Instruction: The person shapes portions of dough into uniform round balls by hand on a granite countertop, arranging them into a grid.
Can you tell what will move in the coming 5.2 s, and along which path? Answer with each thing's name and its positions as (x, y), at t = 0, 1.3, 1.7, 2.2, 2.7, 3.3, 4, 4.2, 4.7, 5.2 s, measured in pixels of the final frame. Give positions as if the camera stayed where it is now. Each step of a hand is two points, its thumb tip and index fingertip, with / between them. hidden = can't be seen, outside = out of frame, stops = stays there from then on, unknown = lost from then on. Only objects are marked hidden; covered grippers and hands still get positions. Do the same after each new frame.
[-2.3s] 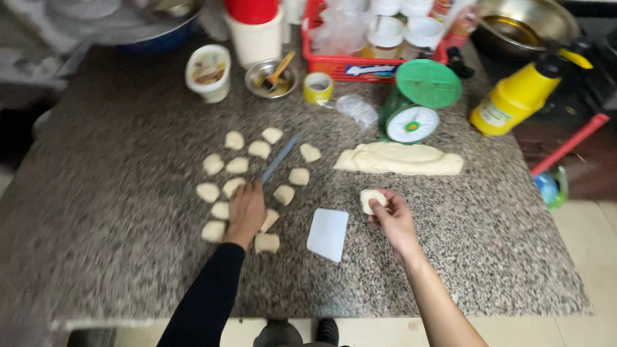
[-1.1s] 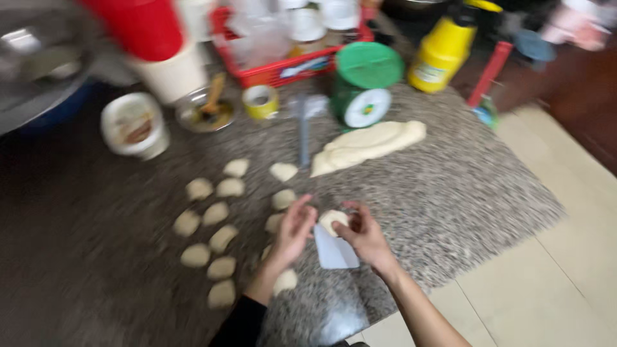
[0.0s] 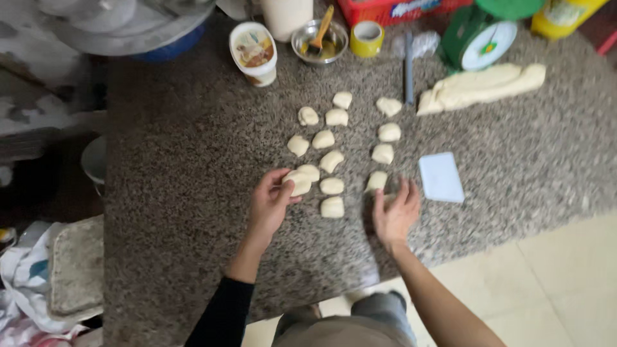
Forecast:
small pale dough portion: (296, 183) hidden hidden hidden hidden hidden hidden (283, 220) (278, 211) hidden
small pale dough portion: (333, 207) (333, 207) (333, 207) (333, 207) (333, 207) (333, 207) (332, 214) (331, 211) (328, 216) (302, 199)
left hand: (290, 182)/(290, 172) (306, 181)/(298, 187) (297, 185)/(290, 186) (310, 183)/(302, 187) (316, 198)/(305, 204) (303, 226)/(297, 224) (314, 211)/(307, 211) (300, 223)/(292, 218) (294, 207)/(285, 205) (290, 237)/(285, 221)
right hand: (380, 192)/(404, 177) (374, 196)/(400, 183) (372, 197)/(401, 184) (373, 197)/(400, 183) (374, 197)/(402, 184) (351, 211)/(373, 191) (326, 207)/(337, 197) (324, 211)/(333, 199) (319, 217)/(331, 205) (297, 193)/(304, 183)

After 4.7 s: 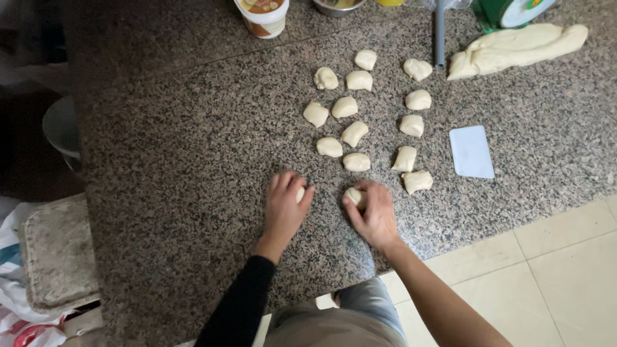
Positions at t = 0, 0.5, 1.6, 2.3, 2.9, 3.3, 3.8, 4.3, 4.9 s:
small pale dough portion: (297, 194) hidden (242, 67) stops
small pale dough portion: (354, 198) (325, 181) (299, 165) (295, 196) stops
left hand: (314, 189)/(302, 186) (314, 222)/(309, 205) (249, 101)/(227, 73) (262, 173)/(258, 162) (228, 111)/(223, 108) (240, 74)/(237, 73) (248, 71)/(244, 71) (175, 84)/(172, 95) (250, 176)/(254, 160)
right hand: (346, 200)/(358, 187) (322, 175)/(329, 163) (298, 169)/(303, 149) (304, 186)/(303, 176) (323, 150)/(325, 145) (294, 108)/(292, 99) (276, 103)/(275, 96) (275, 105)/(273, 96) (317, 142)/(321, 129)

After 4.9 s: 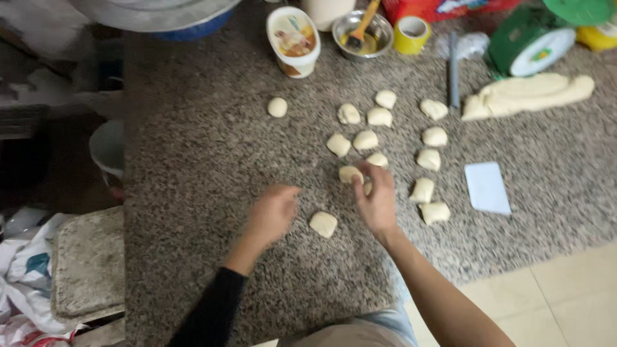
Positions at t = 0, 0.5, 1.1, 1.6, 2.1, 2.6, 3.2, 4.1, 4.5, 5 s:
small pale dough portion: (323, 224) (350, 229) hidden hidden hidden hidden hidden hidden hidden (323, 222)
left hand: (292, 205)/(296, 190) (355, 227)/(347, 217) (349, 211)/(337, 212) (361, 195)/(348, 198) (359, 197)/(348, 203) (359, 222)/(349, 224) (346, 226)/(336, 225) (351, 226)/(342, 223) (353, 232)/(343, 228) (336, 219)/(327, 215)
right hand: (356, 178)/(360, 166) (396, 215)/(404, 200) (400, 212)/(407, 198) (400, 212)/(407, 199) (399, 212)/(406, 199) (399, 213)/(406, 199) (399, 213)/(405, 199) (399, 212)/(406, 198) (398, 212)/(405, 198) (397, 198)/(409, 185)

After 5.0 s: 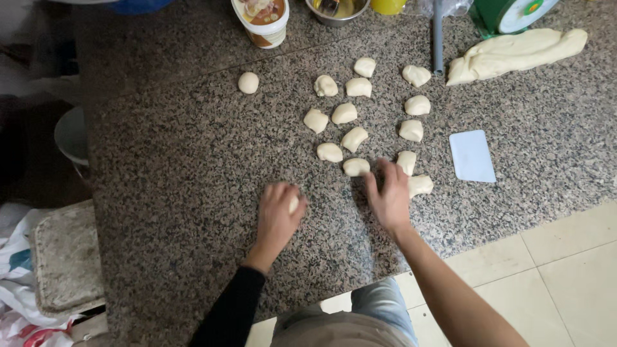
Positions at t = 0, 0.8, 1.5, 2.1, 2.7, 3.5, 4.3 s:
small pale dough portion: (292, 203) (271, 100) (273, 68) stops
small pale dough portion: (357, 167) (349, 159) (322, 170) (305, 180) (290, 189) hidden hidden
left hand: (308, 199)/(299, 196) (280, 108)/(276, 84) (265, 136)/(256, 118) (334, 192)/(327, 187) (306, 186)/(296, 187) (311, 190)/(302, 191) (312, 174)/(301, 182)
right hand: (367, 173)/(380, 159) (344, 163)/(351, 153) (322, 166)/(321, 157) (350, 181)/(348, 160) stops

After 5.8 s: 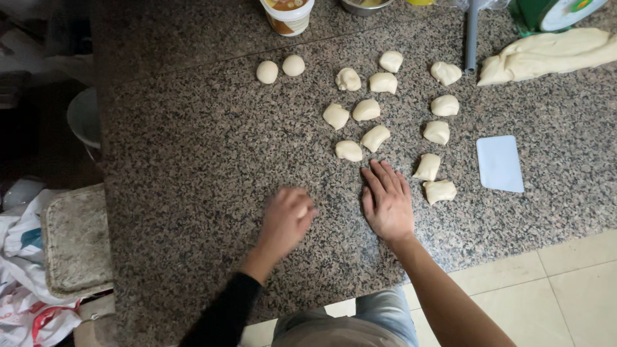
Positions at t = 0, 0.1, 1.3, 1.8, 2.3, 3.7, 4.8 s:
small pale dough portion: (301, 210) (288, 183) (281, 209) (329, 35) (315, 51) stops
small pale dough portion: (349, 150) (349, 150) (341, 151) (346, 156) (335, 160) hidden hidden
left hand: (319, 211)/(312, 204) (308, 182)/(298, 179) (287, 220)/(288, 198) (333, 49)/(333, 24) (288, 125)/(282, 101) (314, 168)/(308, 173) (331, 175)/(320, 180)
right hand: (366, 189)/(365, 168) (366, 190)/(365, 168) (345, 159)/(334, 135) (344, 164)/(345, 152) (330, 163)/(335, 159) (365, 177)/(371, 154) (365, 177)/(371, 154)

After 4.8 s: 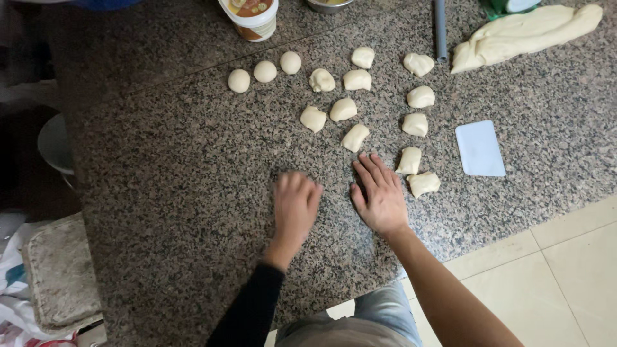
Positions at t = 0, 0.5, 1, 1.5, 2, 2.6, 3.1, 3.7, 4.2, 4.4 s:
small pale dough portion: hidden hidden hidden hidden (289, 209) (291, 200) (281, 222) (222, 87) (216, 95) (216, 95)
small pale dough portion: (355, 137) (355, 137) (355, 137) (355, 137) (355, 137) (355, 137) (355, 137) (324, 150) (302, 162) (295, 196)
left hand: (320, 187)/(309, 192) (320, 200)/(309, 202) (313, 203)/(304, 201) (315, 215)/(308, 212) (302, 204)/(295, 200) (307, 195)/(298, 193) (292, 227)/(282, 205) (233, 93)/(216, 64) (231, 130)/(193, 110) (240, 163)/(213, 145)
right hand: (353, 186)/(357, 162) (354, 186)/(358, 162) (354, 187)/(358, 162) (354, 187)/(359, 163) (355, 188)/(358, 163) (355, 189)/(357, 164) (360, 157)/(351, 122) (318, 160)/(326, 149) (300, 167)/(298, 154) (295, 192)/(296, 186)

